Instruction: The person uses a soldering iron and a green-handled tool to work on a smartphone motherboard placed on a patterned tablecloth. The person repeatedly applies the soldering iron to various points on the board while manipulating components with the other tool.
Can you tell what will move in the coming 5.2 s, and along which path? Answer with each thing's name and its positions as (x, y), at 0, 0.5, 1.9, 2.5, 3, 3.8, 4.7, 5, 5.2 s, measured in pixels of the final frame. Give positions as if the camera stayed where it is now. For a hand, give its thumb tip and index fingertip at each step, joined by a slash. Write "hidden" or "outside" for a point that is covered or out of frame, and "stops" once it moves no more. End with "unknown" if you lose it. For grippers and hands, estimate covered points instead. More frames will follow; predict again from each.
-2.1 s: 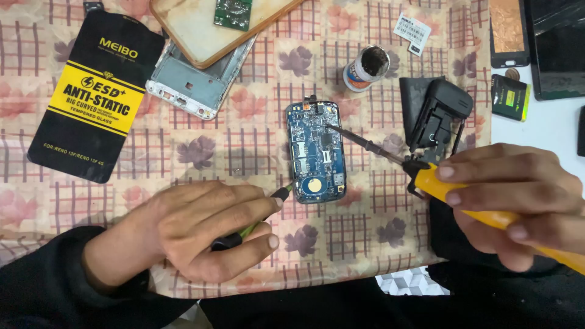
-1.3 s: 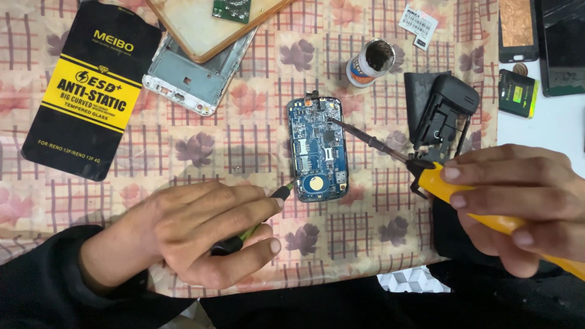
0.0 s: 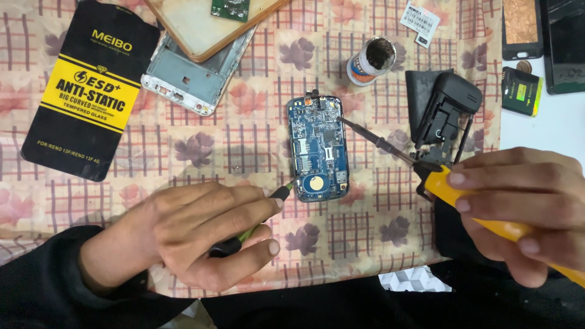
yellow soldering iron: (445, 187) (449, 189) (522, 111) (464, 160) (448, 157) (444, 167) (441, 171) stops
right hand: (515, 272)/(517, 223) (529, 282)/(529, 228) (555, 145)/(536, 131) (539, 220)/(530, 189) (524, 200)/(523, 181) (459, 202)/(509, 189) (493, 232)/(525, 209) (477, 219)/(520, 204) (479, 230)/(522, 209)

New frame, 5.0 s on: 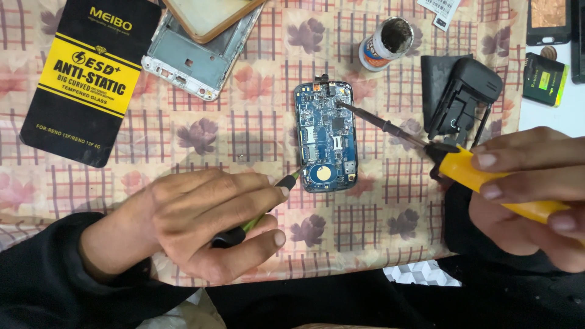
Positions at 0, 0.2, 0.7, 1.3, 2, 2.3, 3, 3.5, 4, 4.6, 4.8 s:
yellow soldering iron: (460, 167) (461, 169) (458, 170) (456, 171) (456, 172) (455, 173) (457, 173) (464, 175) (456, 175) stops
right hand: (497, 221)/(548, 207) (498, 232)/(549, 212) (478, 218)/(527, 211) (494, 215)/(530, 216) (513, 241)/(549, 224) (534, 254)/(547, 219) (523, 251)/(543, 217) (507, 239)/(556, 219) (482, 220)/(541, 218) (535, 247)/(559, 223) (557, 280)/(537, 225)

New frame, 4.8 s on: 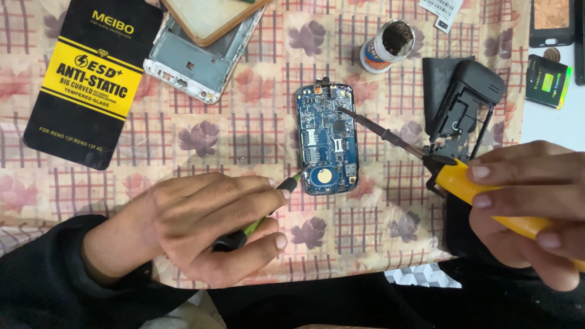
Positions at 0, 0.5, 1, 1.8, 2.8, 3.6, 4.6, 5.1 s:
yellow soldering iron: (456, 180) (457, 181) (459, 184) (451, 196) (454, 204) outside (493, 168) (488, 164)
left hand: (287, 224)/(282, 230) (284, 214)/(277, 230) (287, 216)/(275, 228) (280, 212)/(275, 224) (278, 222)/(274, 222) (276, 230)/(276, 229) (277, 231)/(279, 227) (283, 225)/(279, 227)
right hand: (560, 283)/(540, 228) (569, 297)/(547, 240) (571, 298)/(547, 235) (554, 314)/(524, 251) (524, 298)/(518, 254) outside outside/(575, 195) (529, 216)/(565, 196)

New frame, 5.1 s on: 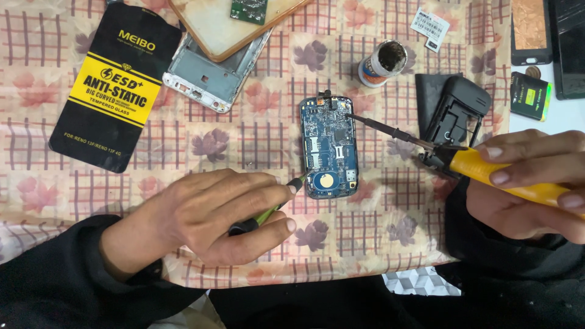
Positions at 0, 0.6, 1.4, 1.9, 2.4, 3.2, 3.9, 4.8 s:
right hand: (509, 209)/(538, 190) (545, 227)/(543, 187) (561, 232)/(548, 185) (550, 228)/(531, 179) (530, 222)/(549, 184) (477, 236)/(513, 194) (513, 204)/(539, 184) (537, 236)/(529, 192)

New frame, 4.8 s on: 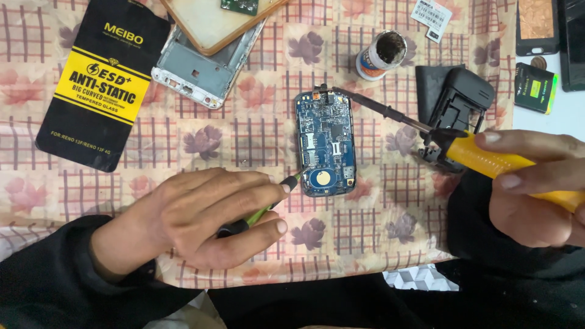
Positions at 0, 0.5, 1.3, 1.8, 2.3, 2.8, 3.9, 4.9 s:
yellow soldering iron: (469, 153) (466, 157) (477, 148) (472, 114) (464, 109) (468, 115) (498, 130) (479, 135)
left hand: (281, 222)/(274, 216) (283, 213)/(272, 218) (280, 212)/(274, 219) (280, 219)/(272, 225) (280, 214)/(277, 222) (283, 220)/(278, 229) (277, 221)/(272, 224) (278, 215)/(271, 225)
right hand: (544, 236)/(536, 190) (517, 210)/(522, 208) (522, 193)/(520, 195) (515, 128)/(508, 133) (546, 112)/(510, 132) (536, 120)/(520, 136) (561, 173)/(549, 163) (537, 161)/(532, 161)

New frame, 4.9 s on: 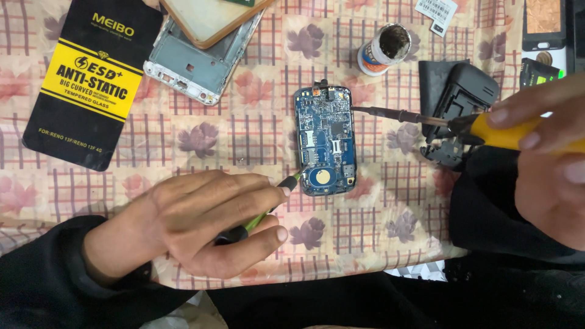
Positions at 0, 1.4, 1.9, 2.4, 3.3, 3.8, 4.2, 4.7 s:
yellow soldering iron: (492, 131) (481, 127) (479, 124) (479, 126) (492, 124) (540, 71) (488, 59) (503, 53)
right hand: (553, 158)/(547, 158) (545, 151)/(521, 156) (538, 155)/(521, 159) (549, 156)/(521, 152) (544, 161)/(534, 158) (545, 139)/(534, 139) (529, 122)/(522, 122) (537, 134)/(528, 133)

